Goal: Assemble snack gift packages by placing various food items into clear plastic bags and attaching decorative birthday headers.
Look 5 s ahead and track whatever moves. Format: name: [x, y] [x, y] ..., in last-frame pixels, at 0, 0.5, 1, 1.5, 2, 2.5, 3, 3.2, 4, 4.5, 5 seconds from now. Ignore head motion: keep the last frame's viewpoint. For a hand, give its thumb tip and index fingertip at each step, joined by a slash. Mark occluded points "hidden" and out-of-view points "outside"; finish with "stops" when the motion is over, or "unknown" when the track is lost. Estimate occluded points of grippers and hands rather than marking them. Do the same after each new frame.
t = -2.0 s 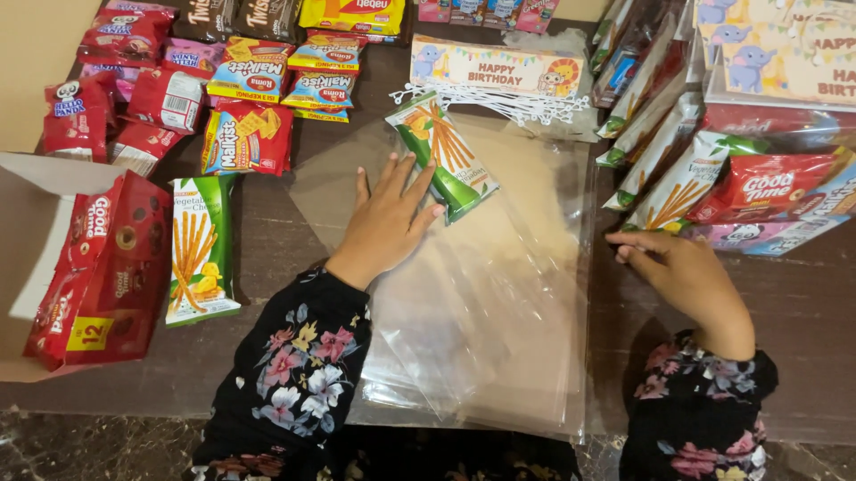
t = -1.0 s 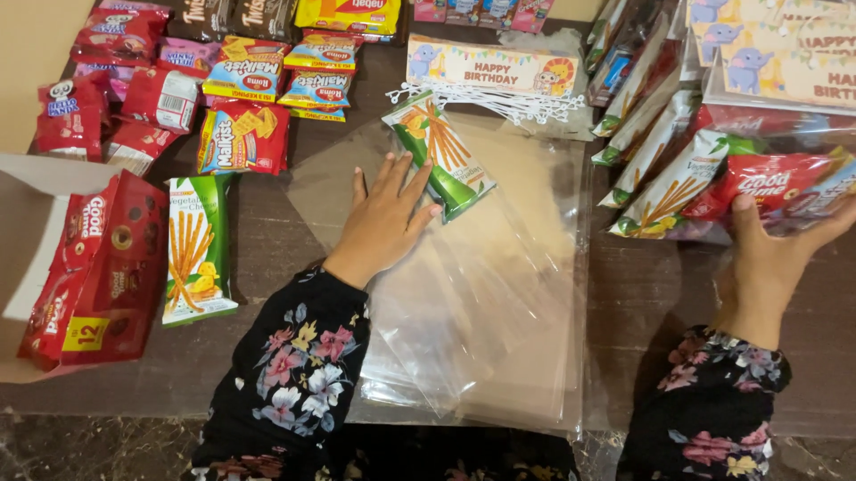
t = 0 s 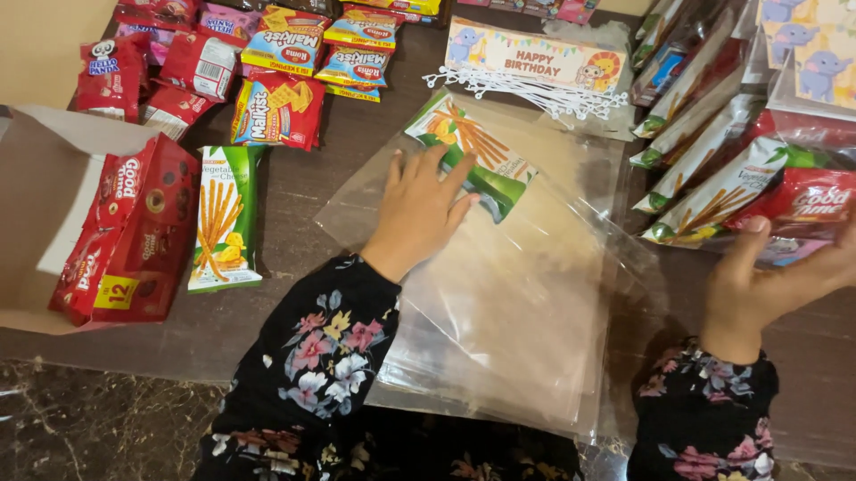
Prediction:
green vegetable stick snack packet: [471, 155] [469, 155] [468, 148] [470, 145] [469, 148] [469, 147] [467, 150] [467, 150] [467, 150] [467, 150] [460, 142]
left hand: [476, 195]/[471, 155] [482, 204]/[481, 169] [488, 212]/[492, 173] [474, 207]/[475, 206] [469, 208]/[474, 201] [473, 210]/[476, 187] [520, 270]/[529, 266] [549, 352]/[570, 310] [573, 339]/[594, 310] [585, 351]/[604, 314] [586, 359]/[611, 326]
right hand: [768, 218]/outside [718, 214]/[787, 180] [650, 220]/[625, 220] [660, 242]/[626, 250] [649, 242]/[617, 248] [663, 244]/[627, 243] [688, 241]/[652, 239] [684, 245]/[649, 241] [621, 369]/[576, 341] [492, 255]/[474, 220] [467, 223]/[469, 180]

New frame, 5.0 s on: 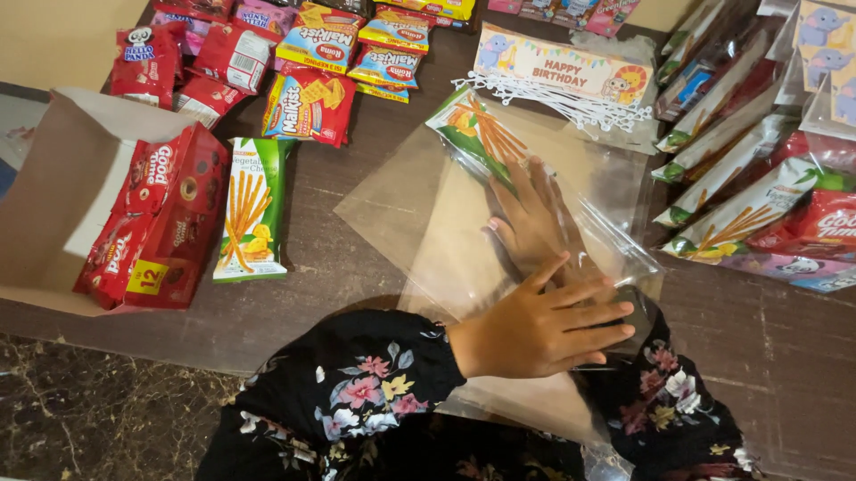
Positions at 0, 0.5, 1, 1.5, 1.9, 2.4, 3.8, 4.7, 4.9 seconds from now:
pink milk carton: [610, 16] [610, 16] [610, 16] [610, 16] [610, 16] [610, 16] [610, 16] outside outside
left hand: [609, 362]/[635, 330] [602, 353]/[625, 324] [599, 357]/[629, 321] [492, 185]/[447, 148] [497, 189]/[452, 151] [496, 186]/[455, 151] [498, 194]/[468, 140] [520, 212]/[495, 153] [523, 214]/[498, 154]
right hand: [486, 224]/[490, 182] [490, 258]/[497, 198] [499, 239]/[502, 190] [490, 247]/[494, 198] [489, 229]/[500, 184] [490, 268]/[499, 210] [671, 325]/[685, 281] [617, 20]/outside [623, 9]/outside

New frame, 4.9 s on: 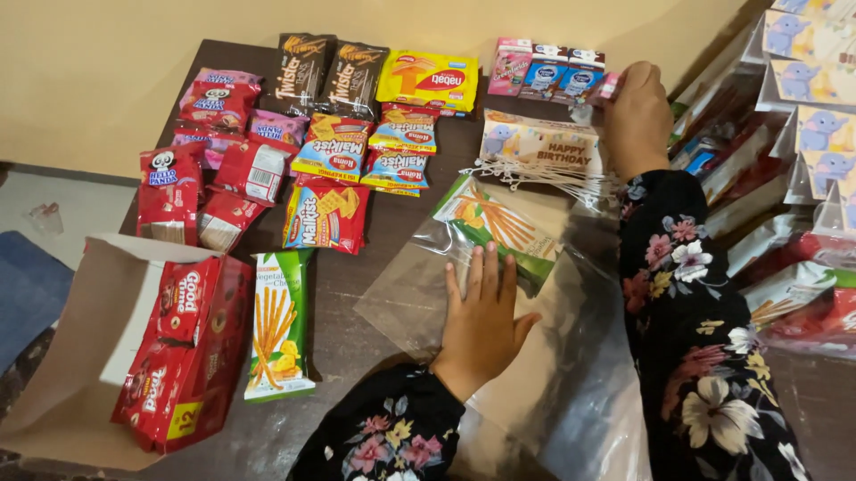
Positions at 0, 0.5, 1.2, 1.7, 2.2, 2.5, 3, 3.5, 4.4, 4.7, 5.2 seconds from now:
pink milk carton: [610, 88] [623, 189] [750, 418] [664, 408] [603, 387] [540, 342] [481, 287] [476, 288] [451, 250] stops
left hand: [539, 314]/[509, 256] [544, 338]/[535, 281] [590, 418]/[600, 381] [607, 430]/[622, 388] [618, 434]/[633, 391] [621, 438]/[633, 396] [624, 445]/[633, 398] [622, 443]/[636, 398] [624, 441]/[640, 396] [622, 433]/[635, 390] [622, 435]/[635, 389]
right hand: [618, 98]/[626, 84] [623, 215]/[650, 191] [767, 442]/[763, 405] [659, 435]/[683, 393] [590, 414]/[615, 357] [582, 404]/[594, 354] [539, 375]/[541, 321] [500, 370]/[495, 309] [473, 332]/[470, 272] [468, 326]/[465, 267] [457, 321]/[449, 274]

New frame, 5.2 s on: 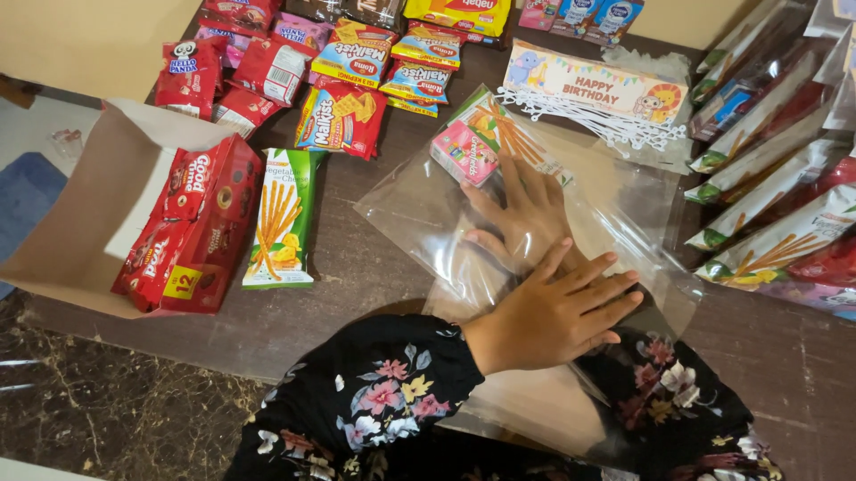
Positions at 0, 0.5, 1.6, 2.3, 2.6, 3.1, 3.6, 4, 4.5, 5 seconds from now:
clear plastic bag: [524, 244] [523, 239] [533, 258] [529, 258] [529, 262] [524, 263] [524, 260] [530, 261] [523, 257] [521, 255]
pink milk carton: [464, 154] [460, 149] [467, 175] [469, 175] [471, 172] [470, 170] [469, 170] [470, 168] [458, 163] [450, 159]
left hand: [623, 340]/[643, 296] [620, 337]/[641, 295] [444, 155]/[432, 140] [444, 159]/[450, 130] [502, 195]/[488, 151] [506, 201]/[487, 154] [505, 201]/[485, 155] [505, 202]/[484, 152] [511, 198]/[481, 150] [518, 200]/[484, 152]
right hand: [467, 231]/[464, 183] [477, 222]/[464, 183] [492, 242]/[490, 185] [507, 225]/[522, 170] [516, 243]/[558, 186] [531, 228]/[562, 177] [506, 240]/[522, 186] [500, 247]/[500, 193] [490, 244]/[494, 196] [481, 248]/[488, 188]

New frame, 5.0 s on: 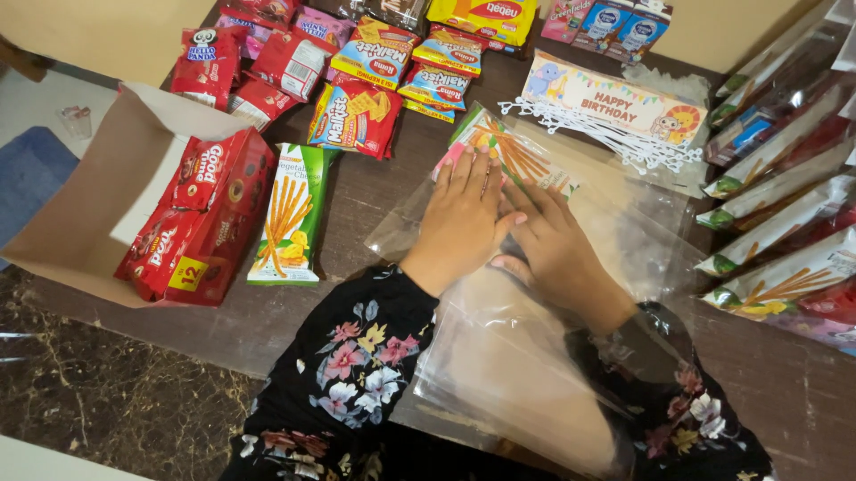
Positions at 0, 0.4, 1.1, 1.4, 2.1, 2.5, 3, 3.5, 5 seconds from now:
right hand: [488, 260]/[500, 200] [486, 255]/[503, 213] [481, 247]/[483, 199] [479, 238]/[481, 191] [488, 279]/[495, 212] [472, 273]/[486, 210] [482, 267]/[513, 196] [501, 250]/[528, 187] [518, 301]/[533, 237]

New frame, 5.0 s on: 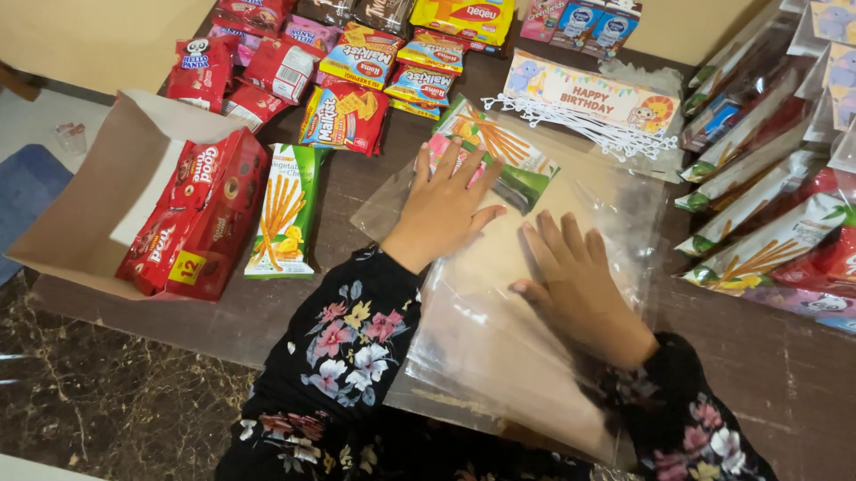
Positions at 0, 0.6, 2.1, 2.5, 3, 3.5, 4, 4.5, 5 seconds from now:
green vegetable stick snack packet: [498, 152] [518, 174] [521, 166] [521, 166] [519, 163] stops
clear plastic bag: [506, 257] [511, 269] [515, 259] [515, 259] [512, 259] [514, 257] [513, 258] [522, 256] [525, 255]
pink milk carton: [452, 159] [470, 177] [464, 162] [463, 161] [461, 160] [460, 160] [473, 167] [466, 165] [471, 159]
left hand: [506, 208]/[495, 167] [456, 193]/[449, 190] [517, 212]/[501, 179] [522, 216]/[501, 177] [521, 216]/[498, 178] [522, 218]/[499, 175] [477, 173]/[466, 154] [437, 168]/[425, 155] [437, 169]/[439, 146]
right hand: [508, 287]/[520, 226] [515, 318]/[529, 264] [465, 273]/[476, 224] [466, 253]/[479, 201] [480, 259]/[500, 211] [483, 261]/[487, 210] [478, 264]/[486, 201] [465, 260]/[461, 204] [464, 249]/[466, 191]

